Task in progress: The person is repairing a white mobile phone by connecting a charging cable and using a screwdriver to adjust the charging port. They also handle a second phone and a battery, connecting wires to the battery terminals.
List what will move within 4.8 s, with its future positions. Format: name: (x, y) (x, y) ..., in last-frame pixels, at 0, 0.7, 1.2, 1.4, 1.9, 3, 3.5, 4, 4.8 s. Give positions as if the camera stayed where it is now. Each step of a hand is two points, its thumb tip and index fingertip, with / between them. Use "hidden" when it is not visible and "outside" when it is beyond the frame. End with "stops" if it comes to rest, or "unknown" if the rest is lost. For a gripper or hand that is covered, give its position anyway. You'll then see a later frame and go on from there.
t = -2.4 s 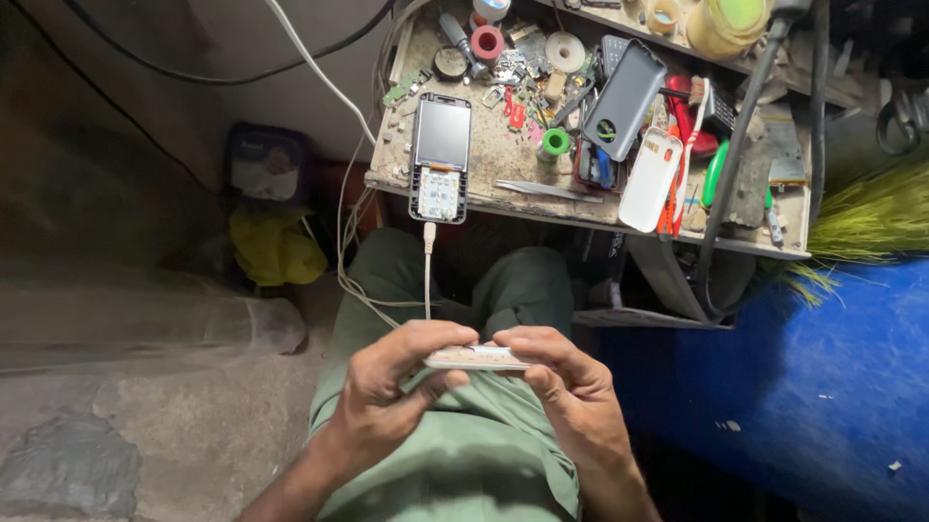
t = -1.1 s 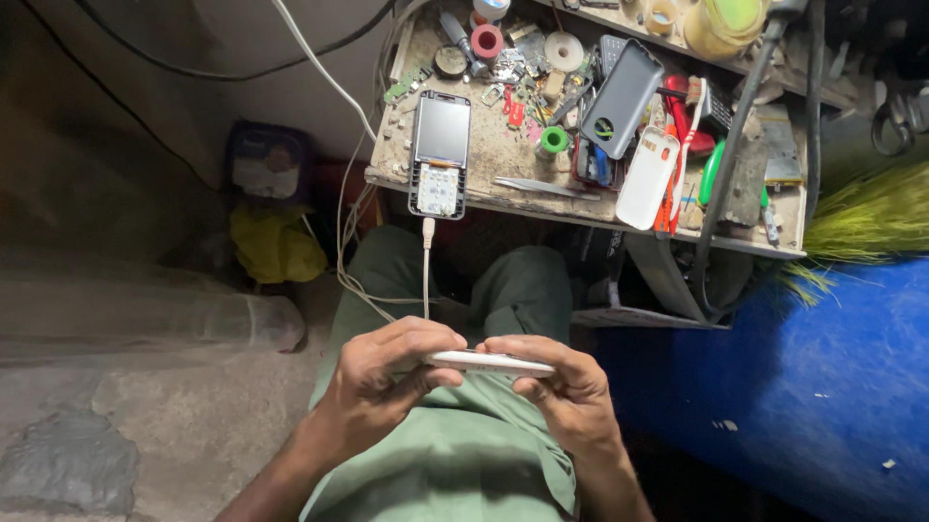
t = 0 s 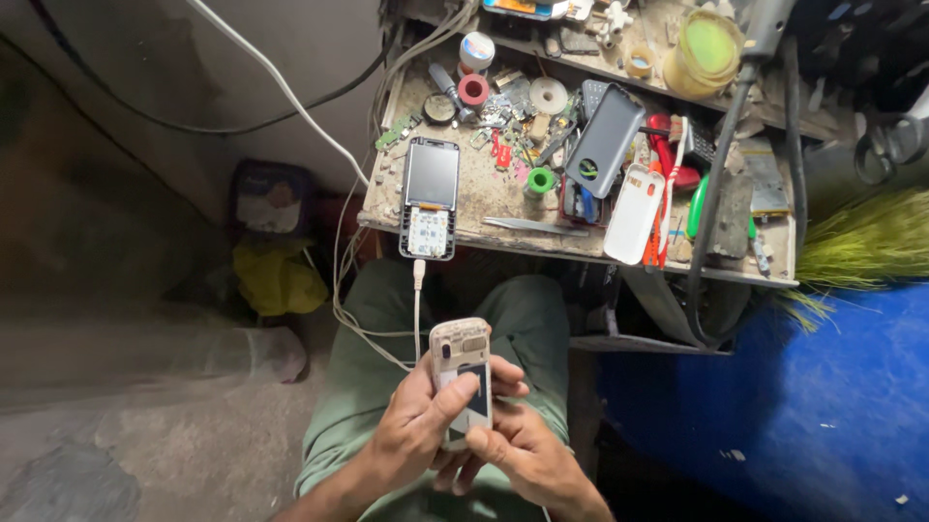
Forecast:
white keypad phone: (462, 374) (427, 374) (414, 386) (423, 392) (415, 391) (462, 327) (451, 330) (390, 309) (348, 302)
white phone back cover: (634, 213) (634, 213) (634, 213) (634, 213) (634, 213) (649, 225) (702, 232) (672, 157) (668, 160)
dark grey phone back cover: (605, 141) (605, 141) (605, 141) (605, 141) (682, 127) (649, 141) stops
left hand: (465, 377)/(490, 347) (447, 376)/(466, 340) (425, 376)/(453, 365) (439, 387)/(463, 371) (431, 394)/(452, 375) (484, 323)/(498, 298) (480, 333)/(487, 298) (415, 312)/(426, 273) (373, 296)/(379, 265)
right hand: (478, 435)/(444, 448) (544, 301)/(545, 284) (652, 237)/(659, 226) (618, 230)/(634, 200) (682, 195)/(696, 177) (658, 263)/(667, 253) (763, 263)/(771, 257) (664, 211)/(673, 196) (458, 246)/(439, 261)

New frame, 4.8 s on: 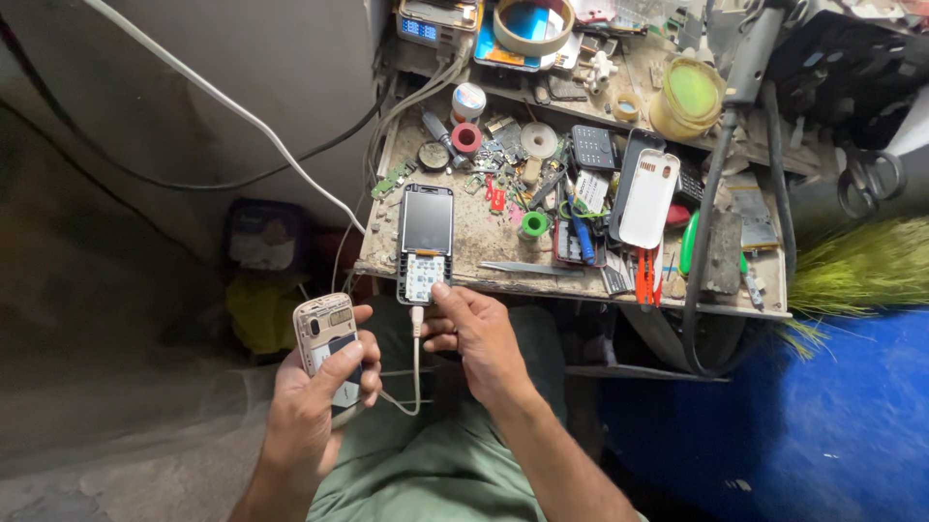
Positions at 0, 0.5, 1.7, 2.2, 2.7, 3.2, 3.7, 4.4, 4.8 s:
white keypad phone: (330, 355) (356, 317) (368, 280) (373, 274) (336, 371) (329, 374) (331, 375) (319, 375) (312, 376)
black phone with exposed keypad board: (425, 245) (407, 286) (415, 254) stops
white charging cable: (417, 338) (426, 394) (457, 404) (475, 375) (411, 414) (396, 416) (382, 417) stops
left hand: (354, 348)/(361, 313) (414, 331)/(406, 309) (424, 283)/(396, 249) (417, 276)/(375, 251) (316, 358)/(336, 317) (302, 358)/(324, 333) (305, 356)/(325, 333) (303, 353)/(311, 327) (306, 358)/(303, 323)
right hand: (441, 290)/(423, 304) (437, 341)/(425, 348) (474, 353)/(470, 340) (473, 359)/(471, 338) (424, 419)/(422, 399) (407, 421)/(412, 403) (401, 418)/(396, 409) (394, 419)/(398, 399) (389, 421)/(395, 403)

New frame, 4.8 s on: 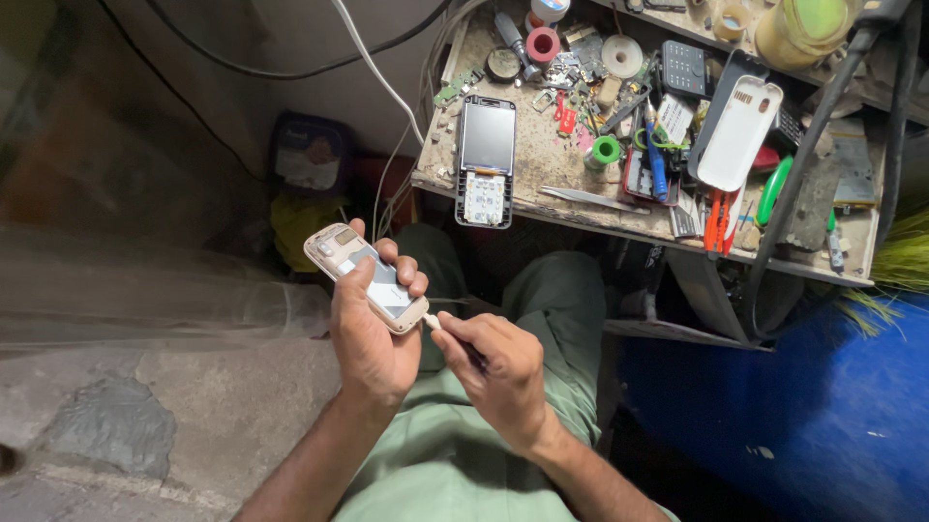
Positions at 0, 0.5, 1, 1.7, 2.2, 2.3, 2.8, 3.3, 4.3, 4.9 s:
white keypad phone: (366, 278) (366, 271) (387, 284) (385, 284) (384, 283) (388, 287) (416, 301) (403, 293) (392, 288) (374, 282)
white charging cable: (434, 322) (442, 324) (452, 320) (423, 335) (430, 329) (465, 331) (432, 371) (447, 327) (427, 336) (427, 332)
left hand: (363, 259)/(360, 226) (338, 256)/(361, 222) (366, 277)/(378, 250) (374, 271)/(349, 239) (373, 273)/(350, 240) (379, 272)/(359, 241) (413, 288)/(399, 259) (394, 278)/(384, 252) (384, 275)/(365, 248) (376, 273)/(319, 238)
right hand: (438, 333)/(445, 316) (452, 332)/(445, 322) (468, 325)/(450, 317) (437, 339)/(420, 350) (436, 337)/(427, 330) (426, 357)/(437, 315) (441, 344)/(418, 328) (452, 336)/(443, 316) (431, 348)/(434, 331) (437, 340)/(439, 322)

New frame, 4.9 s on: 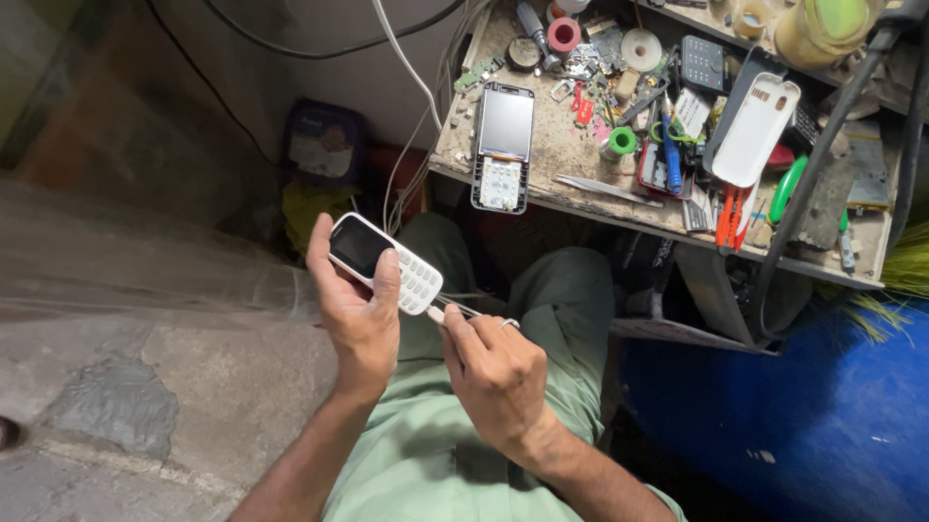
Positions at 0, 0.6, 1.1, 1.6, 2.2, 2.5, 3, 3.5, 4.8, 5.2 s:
white keypad phone: (385, 264) (380, 261) (432, 290) (480, 283) (474, 283) (476, 287) (474, 285) (403, 257) (417, 284) (442, 297)
white charging cable: (437, 315) (433, 313) (464, 374) (476, 369) (467, 366) (462, 368) (460, 366) (402, 346) (409, 363) (413, 384)
left hand: (388, 254)/(331, 218) (391, 257)/(334, 215) (443, 295)/(389, 211) (465, 294)/(473, 282) (460, 287)/(469, 274) (462, 291)/(470, 278) (459, 290)/(469, 278) (387, 255)/(403, 240) (423, 282)/(433, 257) (453, 300)/(458, 267)
right hand: (446, 324)/(450, 305) (439, 326)/(442, 305) (467, 339)/(461, 305) (501, 329)/(484, 309) (499, 315)/(486, 298) (496, 317)/(483, 305) (494, 316)/(482, 305) (559, 260)/(566, 237) (588, 164)/(595, 157) (484, 266)/(486, 254)

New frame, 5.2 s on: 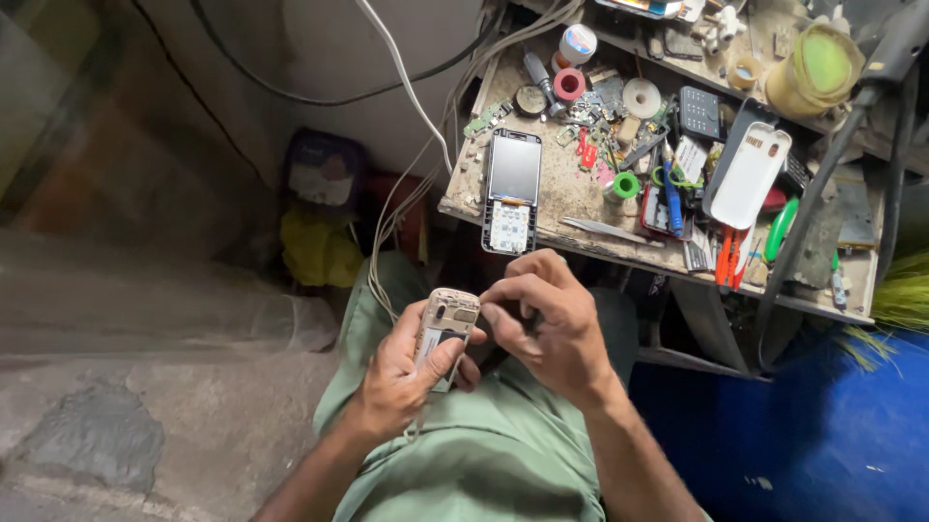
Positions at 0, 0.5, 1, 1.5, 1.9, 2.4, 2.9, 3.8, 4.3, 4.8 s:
white keypad phone: (444, 338) (439, 344) (448, 353) (439, 348) (426, 343) (414, 340) (423, 344) (418, 339) (445, 335) (443, 337)
white charging cable: (414, 428) (393, 337) (401, 378) (409, 420) (412, 411) (414, 402) (408, 418) (399, 419) (415, 422) (410, 433)
white phone back cover: (750, 175) (750, 175) (750, 175) (750, 175) (765, 173) (838, 168) (738, 171) stops
small grey screwdriver: (539, 77) (539, 77) (539, 77) hidden hidden hidden hidden (618, 87) (540, 317) (503, 324)
left hand: (455, 342)/(460, 307) (451, 364)/(459, 305) (452, 374)/(466, 319) (448, 351)/(460, 312) (437, 343)/(446, 310) (425, 338)/(433, 307) (434, 342)/(441, 308) (430, 338)/(437, 303) (455, 340)/(450, 283) (457, 342)/(446, 279)
right hand: (487, 310)/(490, 298) (468, 322)/(469, 314) (478, 334)/(477, 318) (682, 261)/(678, 261) (728, 235)/(747, 209) (836, 222)/(854, 225) (644, 174)/(646, 152) (636, 116)/(641, 89) (562, 329)/(560, 307) (525, 335)/(522, 317)

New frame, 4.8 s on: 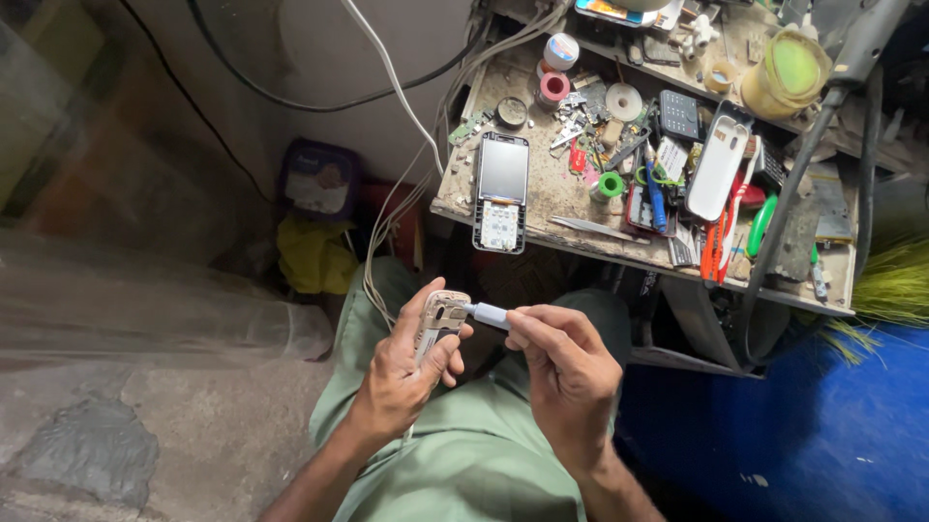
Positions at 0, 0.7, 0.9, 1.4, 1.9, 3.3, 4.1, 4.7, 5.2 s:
white keypad phone: (438, 336) (424, 322) (428, 324) (437, 328) (435, 335) (439, 337) (397, 339) (400, 325) (424, 331)
white charging cable: (408, 432) hidden hidden hidden hidden hidden (399, 424) (402, 410) (413, 417)
small grey screwdriver: (496, 318) (479, 327) (481, 333) (488, 348) (480, 349) (484, 351) (610, 211) (586, 265) (489, 347)
left hand: (452, 340)/(439, 279) (439, 331)/(421, 275) (441, 334)/(430, 279) (444, 338)/(442, 289) (441, 347)/(444, 298) (443, 351)/(447, 302) (410, 342)/(400, 288) (405, 322)/(386, 266) (431, 326)/(444, 308)
right hand: (518, 328)/(514, 311) (483, 343)/(497, 319) (487, 335)/(493, 317) (467, 355)/(481, 332) (472, 347)/(469, 335) (479, 345)/(470, 351) (590, 208)/(605, 192) (563, 268)/(581, 251) (473, 349)/(485, 327)

